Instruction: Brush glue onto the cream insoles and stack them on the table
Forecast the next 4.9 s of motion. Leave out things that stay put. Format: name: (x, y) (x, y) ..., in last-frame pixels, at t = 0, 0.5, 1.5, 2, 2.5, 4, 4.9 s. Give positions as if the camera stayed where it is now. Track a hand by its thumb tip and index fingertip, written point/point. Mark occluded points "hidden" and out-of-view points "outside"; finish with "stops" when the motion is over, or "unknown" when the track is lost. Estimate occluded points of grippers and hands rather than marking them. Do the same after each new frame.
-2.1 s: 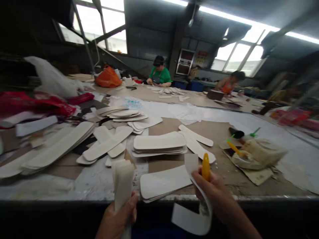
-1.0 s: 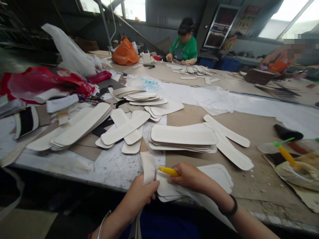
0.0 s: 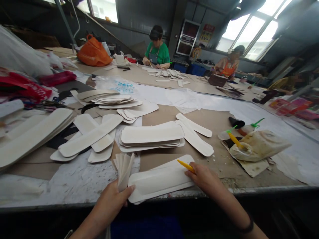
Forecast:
yellow-handled glue brush: (188, 167) (187, 168) (211, 179) (208, 183) (207, 188) (224, 151) (168, 176)
bundle of white fabric strips: (122, 176) (124, 175) (108, 183) (101, 193) (106, 186) (116, 176) (124, 177)
cream insole: (162, 179) (162, 179) (162, 186) (158, 190) (155, 190) (197, 132) (186, 138)
single white fabric strip: (160, 181) (161, 180) (163, 185) (160, 188) (156, 189) (197, 132) hidden
left hand: (134, 184)/(129, 193) (135, 183)/(130, 190) (126, 184)/(123, 189) (119, 190)/(121, 194) (123, 185)/(120, 196) (133, 176)/(129, 182) (133, 188)/(128, 197)
right hand: (189, 171)/(189, 172) (187, 172)/(189, 173) (194, 175)/(204, 191) (193, 179)/(198, 184) (194, 179)/(195, 186) (216, 143)/(216, 149) (157, 174)/(161, 176)

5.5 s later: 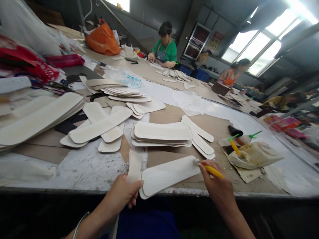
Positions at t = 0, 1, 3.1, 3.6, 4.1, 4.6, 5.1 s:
yellow-handled glue brush: (209, 169) (190, 176) hidden hidden (175, 174) (153, 167) (149, 169)
single white fabric strip: hidden hidden hidden hidden (183, 199) (176, 188) (175, 187)
left hand: (145, 180)/(138, 193) (142, 178)/(137, 185) unknown
right hand: (199, 166)/(198, 164) (183, 173)/(177, 174) unknown

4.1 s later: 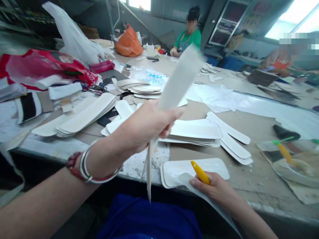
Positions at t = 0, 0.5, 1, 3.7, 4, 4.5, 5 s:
yellow-handled glue brush: (201, 174) (176, 163) (172, 165) (235, 166) (248, 172) (259, 181) (242, 182)
bundle of white fabric strips: hidden (156, 169) (161, 166) (160, 165) (157, 166) (143, 165) (144, 168)
cream insole: (194, 171) (194, 171) (194, 171) (194, 171) (203, 176) (201, 178) (191, 181)
single white fabric strip: (212, 202) (202, 189) (201, 187) (193, 175) (201, 177) (200, 179) (189, 181)
right hand: (190, 180)/(203, 190) (178, 175)/(182, 177) (176, 176)/(178, 173) (230, 166)/(229, 171) (229, 169)/(243, 180) (235, 173)/(244, 184) (222, 179)/(222, 183)

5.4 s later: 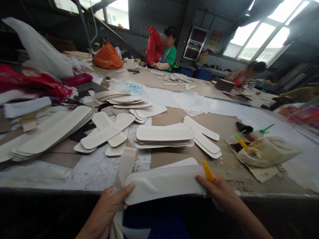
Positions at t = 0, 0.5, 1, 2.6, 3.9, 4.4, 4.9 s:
yellow-handled glue brush: (209, 175) (209, 177) (207, 176) (213, 178) (212, 180) (218, 182) (213, 186)
bundle of white fabric strips: (122, 178) (124, 176) (127, 176) (122, 183) (125, 179) (124, 184) (120, 189)
cream insole: (166, 184) (163, 186) (164, 185) (172, 186) (165, 188) (175, 187) (169, 192)
single white fabric strip: (165, 185) (163, 186) (165, 184) (170, 186) (166, 188) (172, 185) (169, 192)
left hand: (136, 183)/(136, 191) (138, 183)/(133, 190) (140, 184)/(135, 191) (139, 186)/(137, 196) (141, 187)/(138, 187) (139, 186)/(142, 184) (137, 190)/(139, 188)
right hand: (197, 175)/(195, 178) (196, 179)/(193, 177) (196, 176)/(195, 179) (196, 178)/(207, 193) (195, 180)/(200, 186) (199, 180)/(212, 198) (199, 179)/(203, 194)

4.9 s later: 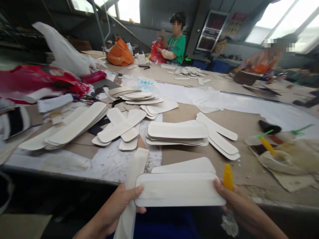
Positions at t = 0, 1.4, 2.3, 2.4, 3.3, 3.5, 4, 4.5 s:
yellow-handled glue brush: (228, 189) hidden (216, 170) (220, 168) (194, 182) (186, 176) (216, 168) (185, 194)
bundle of white fabric strips: (132, 183) (146, 170) (145, 171) (145, 169) (146, 169) stops
cream insole: (179, 190) (217, 138) stops
left hand: (147, 185)/(149, 183) (158, 174)/(153, 186) (154, 177)/(151, 186) stops

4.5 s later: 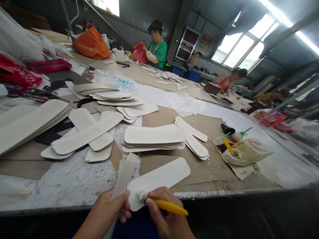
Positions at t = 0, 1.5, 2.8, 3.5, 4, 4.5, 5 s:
yellow-handled glue brush: (163, 204) (176, 176) (153, 180) (180, 164) (179, 163) (186, 161) (200, 165)
bundle of white fabric strips: (123, 181) (115, 198) (123, 185) (127, 184) (128, 183) (130, 184) (121, 186)
single white fabric strip: hidden (192, 209) (168, 192) (159, 183) (158, 183) (160, 184) (162, 186)
left hand: (132, 189)/(127, 204) (128, 198)/(125, 204) (133, 191)/(127, 204) (138, 191)/(127, 211) (138, 191)/(129, 207) (139, 191)/(130, 206) (134, 191)/(120, 216)
right hand: (154, 197)/(150, 195) (168, 188)/(176, 193) (159, 187)/(161, 185) (182, 168)/(182, 168) (181, 168)/(181, 168) (187, 169)/(188, 167) (190, 169)/(193, 173)

